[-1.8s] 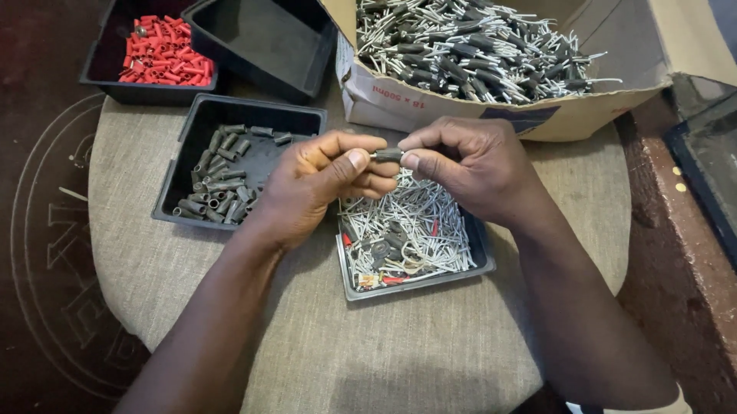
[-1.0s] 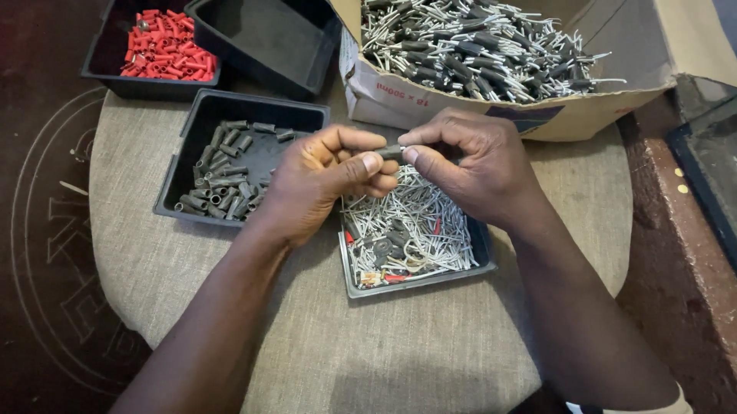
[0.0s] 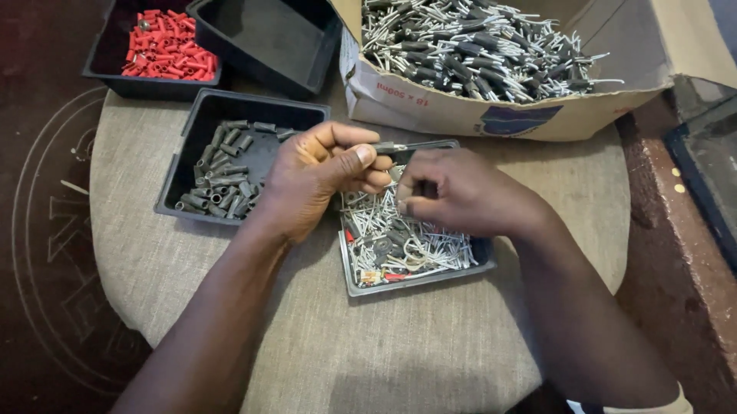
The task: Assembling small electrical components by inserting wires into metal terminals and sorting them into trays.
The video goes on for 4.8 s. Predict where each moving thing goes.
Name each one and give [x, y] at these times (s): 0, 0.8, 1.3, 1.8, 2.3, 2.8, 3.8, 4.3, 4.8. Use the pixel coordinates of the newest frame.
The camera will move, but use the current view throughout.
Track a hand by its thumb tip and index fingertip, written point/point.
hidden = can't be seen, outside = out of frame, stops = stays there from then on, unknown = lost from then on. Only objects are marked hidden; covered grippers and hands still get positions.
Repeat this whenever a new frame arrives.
dark gray tubular sleeve with wires: [381, 147] [382, 147] [379, 142] [377, 139] [374, 142] [371, 140] [366, 136] stops
curved silver wire: hidden [419, 124] [417, 123] [411, 131] [400, 139] [399, 139] [394, 134] stops
left hand: [370, 150]/[377, 135] [370, 152]/[377, 135] [369, 148]/[374, 131] [365, 145]/[370, 130] [364, 142]/[368, 126] [359, 141]/[366, 123] [354, 138]/[362, 122] stops
right hand: [403, 207]/[408, 201] [436, 117]/[443, 108] [432, 120]/[442, 114] [426, 135]/[428, 129] [410, 147]/[409, 134] [408, 166]/[397, 146] [406, 189]/[400, 185] [419, 167]/[398, 171] [410, 190]/[410, 191]

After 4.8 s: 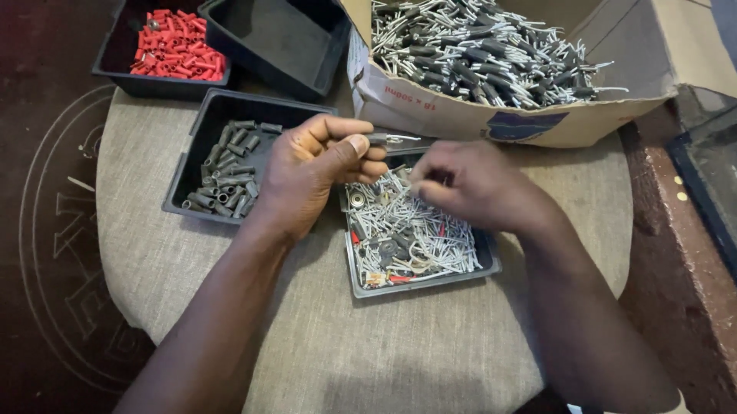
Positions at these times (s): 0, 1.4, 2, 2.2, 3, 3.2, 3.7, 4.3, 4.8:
dark gray tubular sleeve with wires: [374, 139] [383, 144] [391, 151] [390, 146] [390, 147] [378, 136] [381, 140] stops
thin silver wire: hidden [417, 147] [419, 150] [416, 143] [414, 143] [404, 131] [407, 135] hidden hidden
left hand: [362, 139]/[371, 126] [371, 144]/[379, 130] [379, 150]/[387, 134] [377, 146]/[383, 129] [376, 146]/[382, 129] [366, 139]/[372, 123] [369, 141]/[375, 125] [375, 147]/[381, 135] [377, 152]/[382, 137]
right hand: [416, 194]/[417, 194] [438, 141]/[435, 143] [419, 159]/[419, 141] [420, 152]/[420, 135] [450, 122]/[415, 121] [429, 173]/[418, 172] [418, 197]/[412, 195] [440, 149]/[434, 144] [439, 150]/[430, 135]

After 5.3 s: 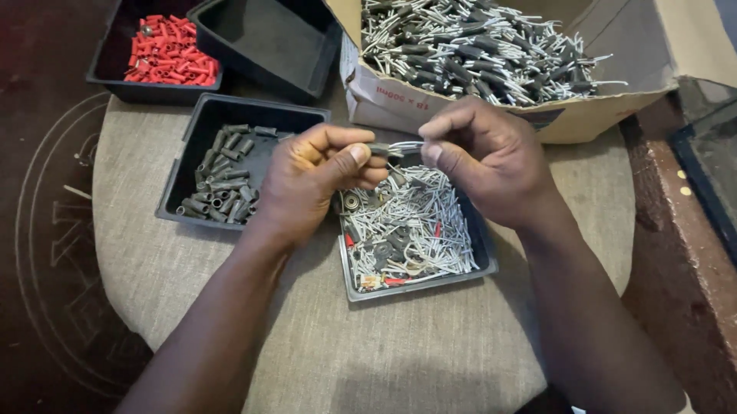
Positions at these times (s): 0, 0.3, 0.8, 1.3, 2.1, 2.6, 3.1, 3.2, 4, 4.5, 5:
dark gray tubular sleeve with wires: [377, 149] [370, 142] [375, 148] [380, 154] [381, 157] [369, 149] [364, 142] [366, 145] [363, 144] stops
thin silver wire: hidden hidden hidden hidden hidden hidden hidden hidden hidden [404, 170] [401, 143]
left hand: [367, 152]/[375, 140] [356, 146]/[364, 133] [366, 156]/[373, 142] [369, 159]/[375, 147] [369, 161]/[378, 148] [356, 152]/[366, 141] [352, 146]/[359, 133] [355, 147]/[361, 137] [351, 149]/[358, 137] stops
right hand: [425, 149]/[427, 136] [415, 163]/[419, 140] [422, 158]/[415, 134] [425, 150]/[419, 135] [420, 170]/[399, 149] [424, 181]/[421, 181] [370, 220]/[358, 210] [369, 223]/[363, 216] [377, 231]/[385, 233] [414, 171]/[408, 169] [414, 153]/[418, 137]

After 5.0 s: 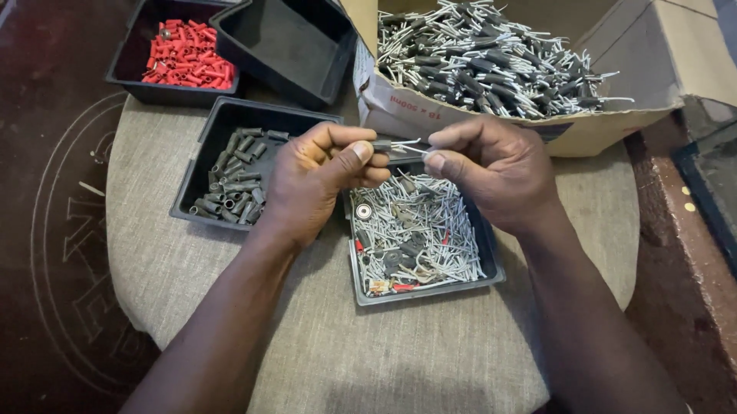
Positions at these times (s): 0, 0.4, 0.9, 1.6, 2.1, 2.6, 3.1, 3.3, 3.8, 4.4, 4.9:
dark gray tubular sleeve with wires: [380, 145] [387, 154] [389, 157] [396, 168] [390, 156] [384, 150] [389, 156] [388, 156] [398, 162] stops
thin silver wire: [415, 149] [415, 154] [416, 155] [421, 167] hidden hidden hidden hidden hidden hidden hidden
left hand: [367, 150]/[374, 137] [377, 158]/[384, 145] [379, 162]/[386, 149] [385, 172]/[393, 162] [378, 159]/[386, 149] [372, 154]/[381, 143] [377, 158]/[387, 147] [376, 158]/[384, 146] [385, 163]/[396, 155] [385, 163]/[393, 150] [381, 160]/[391, 146]
right hand: [428, 160]/[432, 145] [427, 163]/[435, 146] [422, 171]/[426, 151] [440, 166]/[420, 137] [430, 151]/[433, 164] [439, 152]/[436, 158] [426, 156]/[429, 171] [420, 163]/[427, 176] [429, 172]/[418, 146] [423, 174]/[424, 157] [418, 178]/[418, 158]

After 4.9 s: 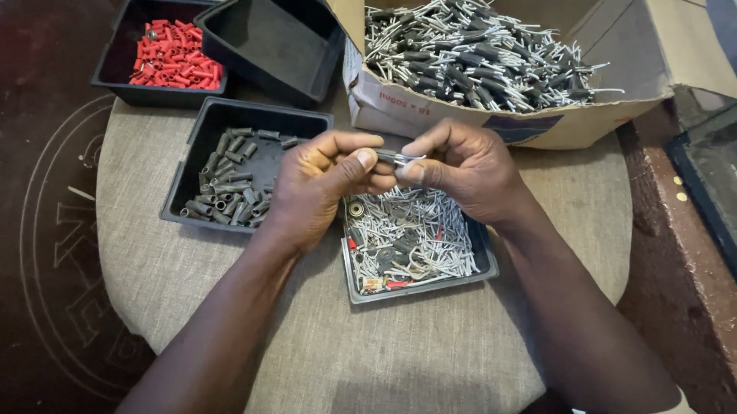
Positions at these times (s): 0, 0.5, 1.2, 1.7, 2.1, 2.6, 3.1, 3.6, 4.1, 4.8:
dark gray tubular sleeve with wires: [386, 155] [388, 155] [394, 162] [391, 165] [476, 33] hidden hidden hidden hidden hidden
dark gray tubular sleeve: hidden hidden hidden hidden hidden hidden hidden hidden [321, 128] [339, 122]
left hand: [372, 157]/[382, 143] [378, 160]/[385, 146] [381, 170]/[388, 155] [385, 169]/[388, 150] [298, 112]/[307, 94] [276, 160]/[285, 143] [254, 152]/[270, 131] [267, 154]/[262, 147] [319, 138]/[326, 112] [335, 141]/[336, 104]
right hand: [409, 174]/[409, 154] [406, 173]/[414, 157] [406, 176]/[415, 162] [389, 173]/[389, 150] [463, 42]/[469, 27] [427, 122]/[427, 118] [406, 160]/[407, 153] [424, 160]/[420, 150] [408, 185]/[407, 176] [406, 186]/[407, 179]

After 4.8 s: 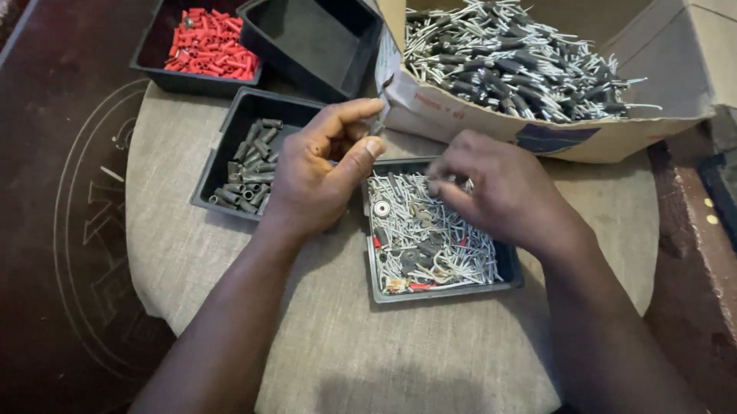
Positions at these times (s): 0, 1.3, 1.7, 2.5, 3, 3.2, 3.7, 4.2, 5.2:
dark gray tubular sleeve: [378, 122] [382, 140] [382, 138] [388, 142] [391, 144] [394, 144] [399, 152] [405, 153] [419, 170]
left hand: [372, 141]/[376, 104] [381, 150]/[392, 120] [380, 149]/[393, 120] [389, 155]/[401, 127] [392, 157]/[403, 131] [395, 160]/[402, 128] [396, 166]/[412, 139] [403, 169]/[415, 132] [404, 181]/[426, 156]
right hand: [436, 190]/[438, 183] [404, 241]/[400, 236] [402, 230]/[425, 230] [445, 278]/[438, 286] [419, 214]/[411, 210] [442, 223]/[433, 204] [439, 255]/[436, 251] [424, 275]/[430, 280] [439, 179]/[431, 162]

